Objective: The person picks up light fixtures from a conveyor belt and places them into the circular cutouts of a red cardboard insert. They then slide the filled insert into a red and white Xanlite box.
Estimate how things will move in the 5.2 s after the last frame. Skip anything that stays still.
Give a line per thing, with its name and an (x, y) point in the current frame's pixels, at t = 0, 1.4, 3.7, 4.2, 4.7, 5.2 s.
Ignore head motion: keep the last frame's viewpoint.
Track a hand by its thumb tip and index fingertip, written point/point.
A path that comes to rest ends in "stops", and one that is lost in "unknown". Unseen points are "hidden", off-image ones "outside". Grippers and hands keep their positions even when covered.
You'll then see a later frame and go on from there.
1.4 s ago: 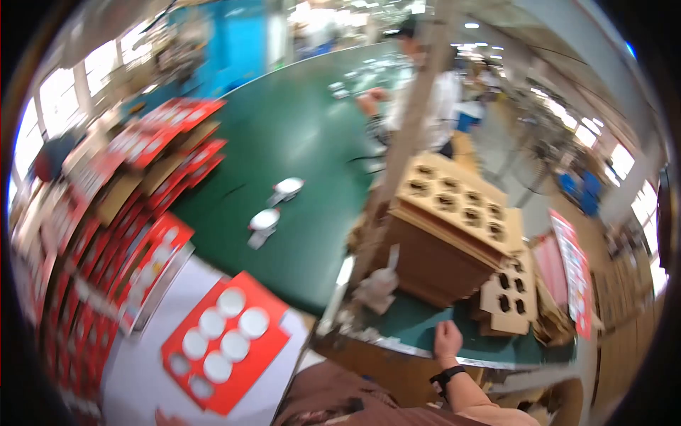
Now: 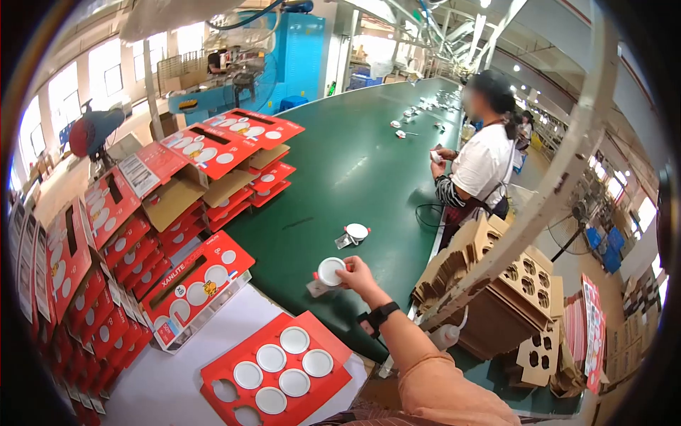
white round light fixture: hidden (291, 402) hidden hidden hidden (244, 411)

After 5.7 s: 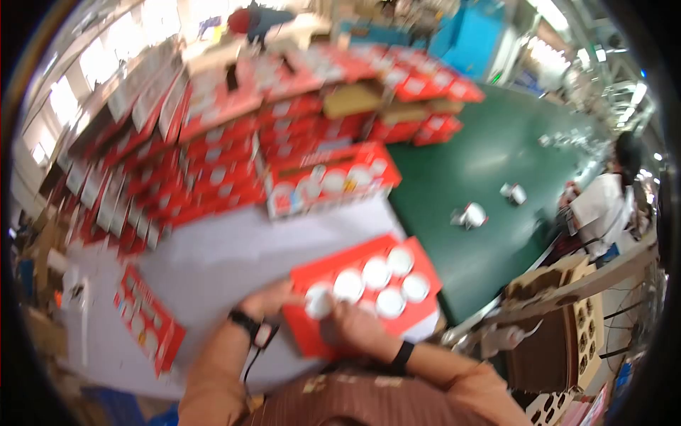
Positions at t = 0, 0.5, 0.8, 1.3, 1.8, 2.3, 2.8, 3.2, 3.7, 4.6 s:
white round light fixture: (318, 301) (322, 301) (322, 300) (298, 281) stops
white round light fixture: (475, 215) (475, 215) (475, 215) (475, 215) (465, 220) (411, 231) (363, 302) (353, 311) (354, 313) (330, 298)
red cardboard insert: (364, 294) (366, 293) (365, 293) (345, 278) (338, 272) stops
left hand: (310, 302)/(320, 283) (314, 300)/(323, 287) (313, 297)/(320, 285) (291, 275)/(296, 264) (273, 273)/(274, 266) (340, 270)/(338, 241) (350, 316)/(357, 288) (347, 317)/(344, 295) (347, 330)/(349, 297) (283, 309)/(288, 300)
right hand: (343, 320)/(335, 294) (331, 320)/(333, 292) (339, 327)/(329, 309) (444, 234)/(449, 223) (463, 220)/(473, 220) (420, 236)/(424, 231) (367, 312)/(375, 296) (363, 317)/(369, 306) (365, 313)/(365, 306) (337, 296)/(341, 290)

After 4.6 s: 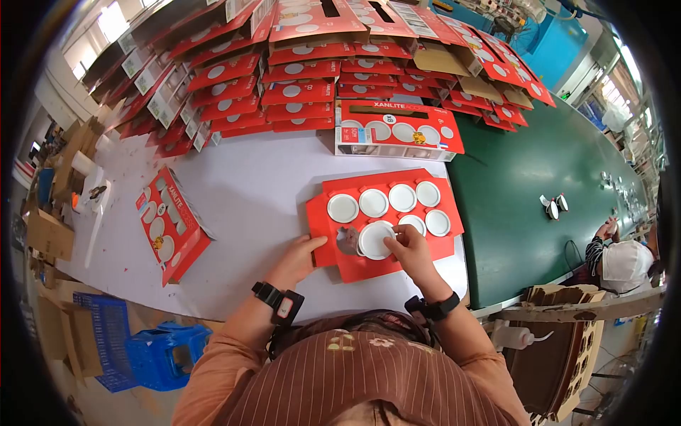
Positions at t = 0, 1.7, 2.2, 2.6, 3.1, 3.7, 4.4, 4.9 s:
white round light fixture: (343, 208) (343, 208) (343, 208) (343, 208) (343, 208) (364, 244) (376, 261) (385, 295)
white round light fixture: (377, 240) hidden (366, 258) (377, 261) (379, 266) (376, 269) (404, 280) (419, 303)
red cardboard insert: (385, 222) hidden (403, 231) (404, 236) (405, 237) (404, 238) (410, 225) (410, 228)

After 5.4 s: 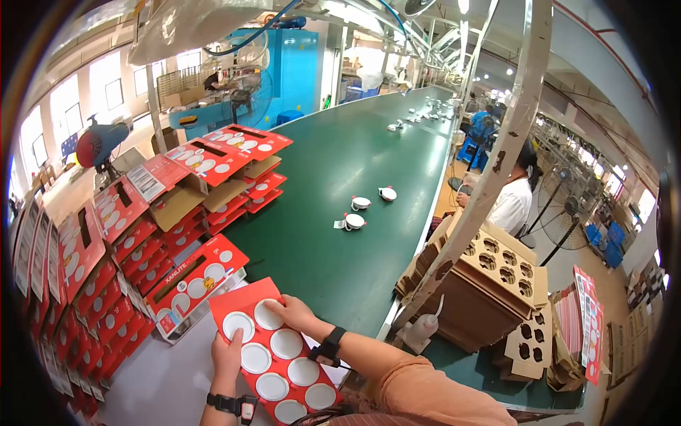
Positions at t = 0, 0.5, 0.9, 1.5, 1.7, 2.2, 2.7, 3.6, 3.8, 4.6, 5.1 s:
white round light fixture: (289, 412) (290, 407) (285, 413) (276, 411) (273, 411) (275, 414) (280, 408) hidden hidden (280, 412) (278, 409)
red cardboard insert: (272, 351) (273, 349) (273, 352) (268, 351) (264, 355) (272, 364) (263, 371) (263, 361) (264, 363) (267, 367) (272, 366)
red and white Xanlite box: (195, 285) (195, 285) (195, 285) (195, 285) (195, 285) (195, 285) (195, 285) (244, 258) (291, 237) (250, 253) (249, 261)
left hand: (239, 331)/(232, 326) (248, 336)/(233, 326) (247, 334)/(232, 330) (232, 327)/(202, 310) (223, 322)/(201, 304) (227, 330)/(218, 322) (218, 345)/(214, 339) (215, 345)/(212, 340) (216, 344)/(213, 341) (219, 343)/(215, 340) (225, 338)/(221, 334)
right hand: (266, 301)/(275, 303) (272, 308)/(282, 308) (272, 323)/(287, 316) (271, 307)/(273, 298) (271, 331)/(271, 294) (282, 339)/(283, 335) (272, 269)/(259, 261) (296, 222)/(298, 219) (339, 205)/(340, 202) (220, 284)/(228, 281) (254, 301)/(253, 298)

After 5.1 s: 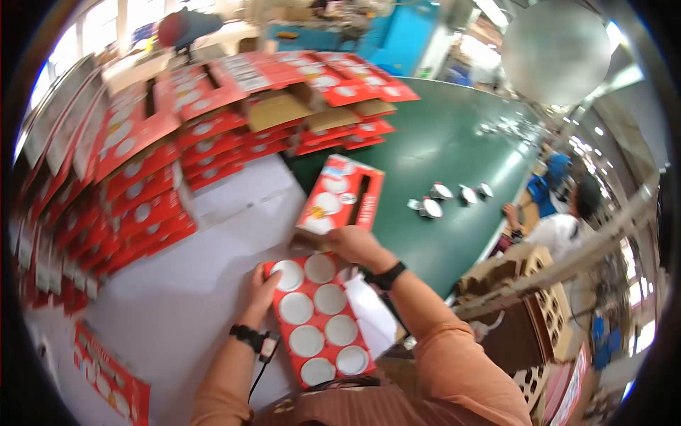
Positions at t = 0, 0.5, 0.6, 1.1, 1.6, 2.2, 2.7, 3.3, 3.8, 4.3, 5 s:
white round light fixture: (317, 372) (321, 375) (323, 374) (324, 371) (325, 367) (325, 369) (320, 370) (305, 352) (297, 344) (300, 345) (264, 343)
white round light fixture: (352, 360) (357, 366) (359, 367) (361, 367) (363, 365) (361, 366) (355, 363) (341, 349) (334, 343) (337, 343) (299, 354)
red cardboard insert: (318, 318) (328, 321) (334, 322) (337, 320) (342, 321) (341, 326) (334, 342) (321, 334) (315, 330) (318, 330) (287, 337)
red and white Xanlite box: (340, 199) (339, 202) (336, 202) (330, 207) (339, 223) (340, 231) (327, 246) (321, 244) (314, 243) (315, 241) (309, 244)
left hand: (278, 272)/(275, 265) (295, 271)/(290, 259) (300, 271)/(293, 258) (308, 273)/(304, 265) (313, 279)/(296, 261) (315, 285)/(323, 273) (304, 308)/(308, 300) (294, 300)/(287, 291) (297, 350)/(286, 341) (295, 366)/(290, 373) (248, 360)/(250, 357)
right hand: (334, 245)/(331, 240) (330, 246)/(330, 242) (329, 248)/(329, 246) (339, 252)/(337, 249) (353, 268)/(350, 265) (370, 303)/(374, 308) (354, 317)/(360, 321) (345, 318)/(352, 318) (339, 338)/(352, 334) (362, 256)/(360, 251) (329, 251)/(336, 253)

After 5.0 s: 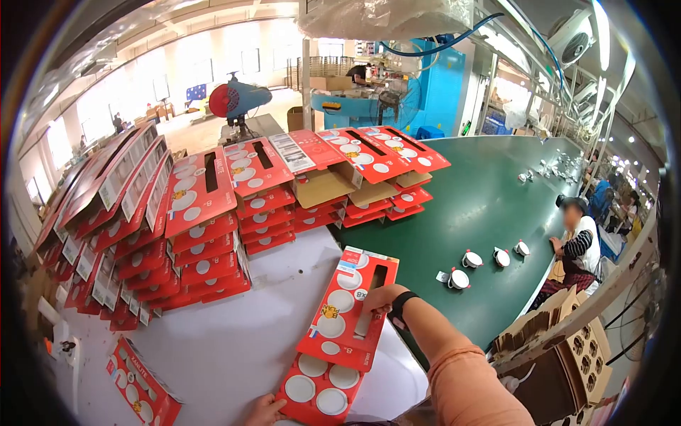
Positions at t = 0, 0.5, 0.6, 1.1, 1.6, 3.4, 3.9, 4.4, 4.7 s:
red and white Xanlite box: (350, 307) (348, 314) (348, 316) (335, 353) (338, 353) hidden hidden hidden hidden
flat brown-backed cardboard insert: (586, 355) (586, 355) (586, 355) (586, 355) (586, 355) (586, 355) (587, 341) stops
left hand: (282, 401)/(285, 399) (272, 403)/(283, 399) (275, 403)/(281, 396) (293, 377)/(301, 374) (269, 375)/(275, 376) unknown
right hand: (368, 313)/(375, 315) (386, 268)/(391, 258) (386, 268)/(392, 265) (375, 298)/(378, 294) (388, 340)/(388, 343) unknown

